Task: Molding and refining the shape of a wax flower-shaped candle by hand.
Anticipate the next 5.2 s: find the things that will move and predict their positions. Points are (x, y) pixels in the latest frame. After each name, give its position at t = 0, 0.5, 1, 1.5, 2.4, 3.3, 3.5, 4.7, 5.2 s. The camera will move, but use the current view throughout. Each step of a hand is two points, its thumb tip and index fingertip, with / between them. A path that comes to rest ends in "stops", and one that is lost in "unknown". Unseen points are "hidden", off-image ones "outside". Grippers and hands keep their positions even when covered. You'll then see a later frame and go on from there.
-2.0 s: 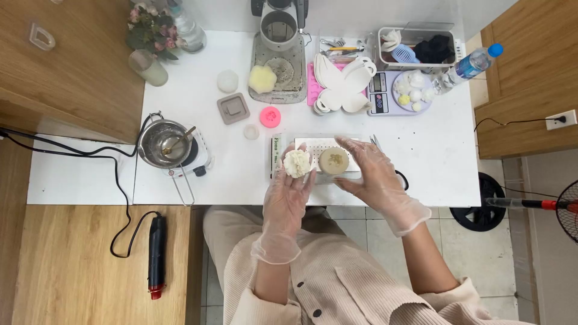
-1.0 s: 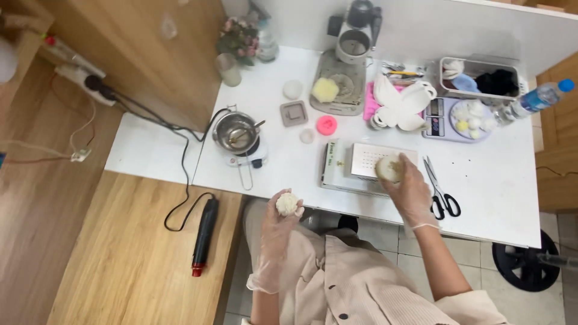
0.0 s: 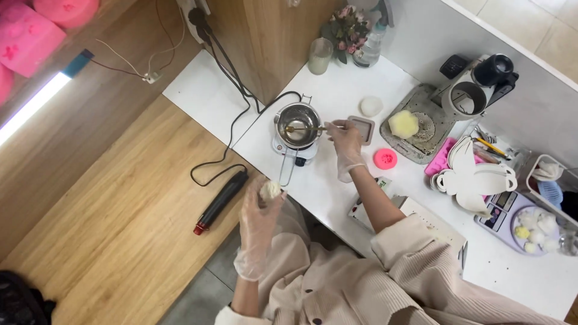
white wax flower: (270, 190) (292, 131) (296, 135) (299, 138) stops
round translucent silicone flower mold: hidden hidden hidden hidden (453, 251) (362, 247) (347, 251) (320, 143) (302, 128)
gold metal spoon: (307, 128) (316, 119) (322, 120) (317, 121) (314, 127) stops
left hand: (284, 195)/(267, 178) (302, 135)/(293, 128) (299, 123)/(300, 119) (291, 122)/(286, 125) (293, 225)/(289, 222) (319, 243)/(321, 234) (335, 249)/(331, 230) (307, 135)/(308, 134) (292, 126)/(296, 122)
right hand: (326, 126)/(336, 127) (331, 109)/(334, 108) (333, 109)/(336, 108) (334, 111)/(336, 109) (442, 269)/(459, 227) (343, 254)/(367, 220) (333, 258)/(361, 225) (333, 145)/(336, 137) (313, 126)/(309, 118)

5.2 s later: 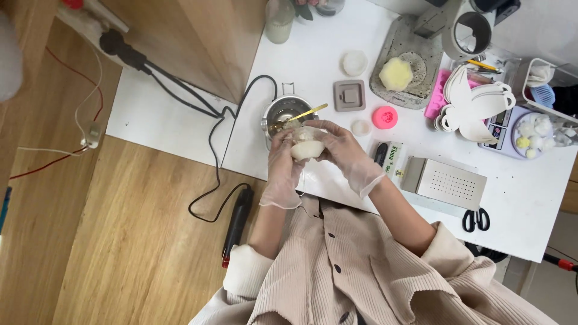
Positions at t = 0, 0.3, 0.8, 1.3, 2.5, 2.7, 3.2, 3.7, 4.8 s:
round translucent silicone flower mold: (307, 144) (304, 139) (302, 131) (296, 130) (295, 127) (292, 128) (290, 125) (290, 125) (299, 130)
left hand: (289, 136)/(291, 130) (291, 138)/(300, 134) (284, 126)/(302, 131) (286, 139)/(293, 138) (285, 127)/(288, 122) (289, 130)/(279, 128) (286, 132)/(279, 125) (281, 133)/(278, 124) (280, 119)/(288, 124)
right hand: (317, 135)/(307, 125) (316, 127)/(309, 128) (318, 116)/(307, 124) (315, 131)/(300, 138) (314, 119)/(296, 117) (306, 126)/(300, 118) (299, 127)/(300, 112) (299, 126)/(295, 114) (308, 123)/(303, 112)

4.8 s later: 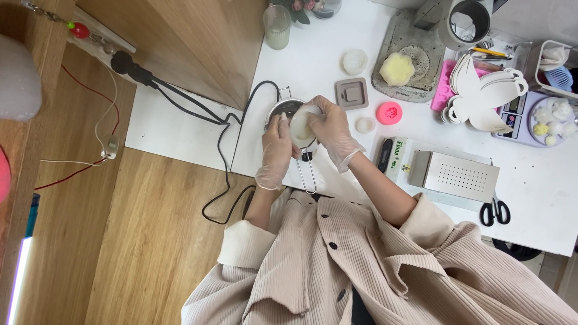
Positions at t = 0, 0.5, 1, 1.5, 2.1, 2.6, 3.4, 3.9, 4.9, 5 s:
round translucent silicone flower mold: (304, 125) (307, 126) (305, 126) (301, 131) (280, 136) (288, 140) (298, 139) (297, 141) (266, 146) (265, 146)
gold metal spoon: (301, 106) (301, 106) (301, 106) (301, 106) (301, 106) (301, 106) (301, 106) (301, 106) (285, 117) (282, 119)
left hand: (285, 116)/(293, 121) (295, 115)/(299, 125) (299, 118)/(299, 122) (276, 125)/(305, 117) (261, 129)/(286, 118) (268, 127)/(289, 119) (291, 121)/(298, 122) (295, 126)/(300, 132) (251, 132)/(258, 129) (248, 133)/(257, 129)
right hand: (312, 118)/(307, 109) (314, 117)/(310, 108) (310, 119)/(309, 105) (301, 153)/(301, 149) (296, 154)/(295, 127) (300, 146)/(306, 123) (309, 147)/(308, 138) (308, 152)/(313, 138) (309, 131)/(301, 121) (307, 133)/(300, 124)

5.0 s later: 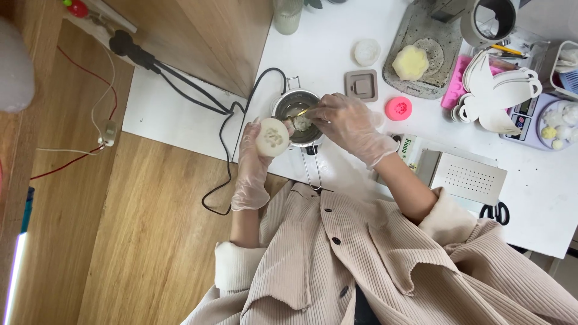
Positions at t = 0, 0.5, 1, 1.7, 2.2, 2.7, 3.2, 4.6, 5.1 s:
round translucent silicone flower mold: (272, 137) (287, 130) (305, 119) (299, 119) (301, 104) (306, 98) (301, 104) (309, 95) (311, 105)
gold metal spoon: (303, 114) (329, 100) stops
left hand: (255, 123)/(265, 119) (276, 111)/(275, 117) (320, 123)/(288, 110) (270, 115)/(284, 117) (283, 94)/(291, 96) (305, 113)/(299, 105) (296, 100)/(293, 89) (270, 82)/(274, 48) (328, 127)/(312, 68)
right hand: (317, 126)/(311, 116) (304, 122)/(299, 105) (320, 114)/(319, 95) (323, 122)/(326, 100) (319, 110)/(308, 87) (320, 100)/(317, 81) (323, 89)/(308, 93) (326, 76)/(310, 76) (318, 92)/(306, 88)

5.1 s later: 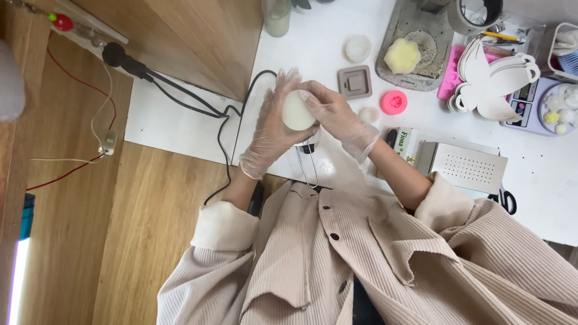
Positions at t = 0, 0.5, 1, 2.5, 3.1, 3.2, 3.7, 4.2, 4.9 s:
round translucent silicone flower mold: (299, 109) (289, 104) (286, 102) (284, 104) (283, 99) (289, 105) (286, 101) (277, 103) (292, 119)
left hand: (318, 130)/(297, 74) (315, 121)/(285, 81) (309, 116)/(284, 79) (306, 115)/(270, 81) (304, 117)/(281, 75) (315, 122)/(284, 78) (310, 114)/(282, 82) (270, 98)/(285, 92) (265, 90)/(311, 96)
right hand: (304, 96)/(294, 93) (326, 82)/(296, 80) (308, 101)/(290, 110) (290, 122)/(298, 84) (336, 53)/(331, 35) (328, 97)/(320, 75) (326, 86)/(313, 77) (309, 97)/(296, 79) (311, 120)/(302, 96)

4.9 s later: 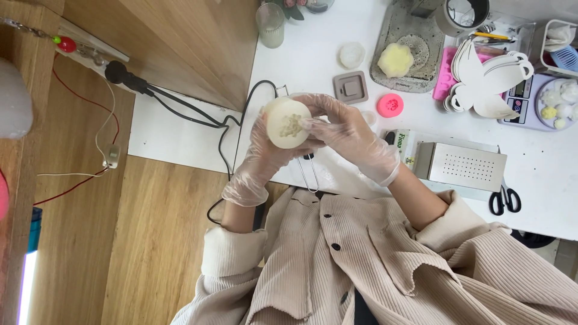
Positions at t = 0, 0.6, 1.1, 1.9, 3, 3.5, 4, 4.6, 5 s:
round translucent silicone flower mold: (288, 124) (293, 117) (296, 123) (292, 125) (295, 123) (297, 125) (293, 128) (264, 122) (276, 127)
left hand: (260, 97)/(307, 100) (276, 102)/(292, 96) (309, 136)/(283, 101) (300, 148)/(281, 105) (298, 135)/(284, 113) (300, 137)/(288, 119) (299, 135)/(285, 116) (237, 107)/(268, 94) (252, 103)/(284, 98)
right hand: (306, 124)/(297, 100) (310, 112)/(293, 77) (308, 121)/(300, 97) (297, 144)/(289, 101) (299, 133)/(292, 102) (298, 132)/(292, 103) (304, 135)/(298, 113) (317, 116)/(309, 96) (315, 113)/(307, 99)

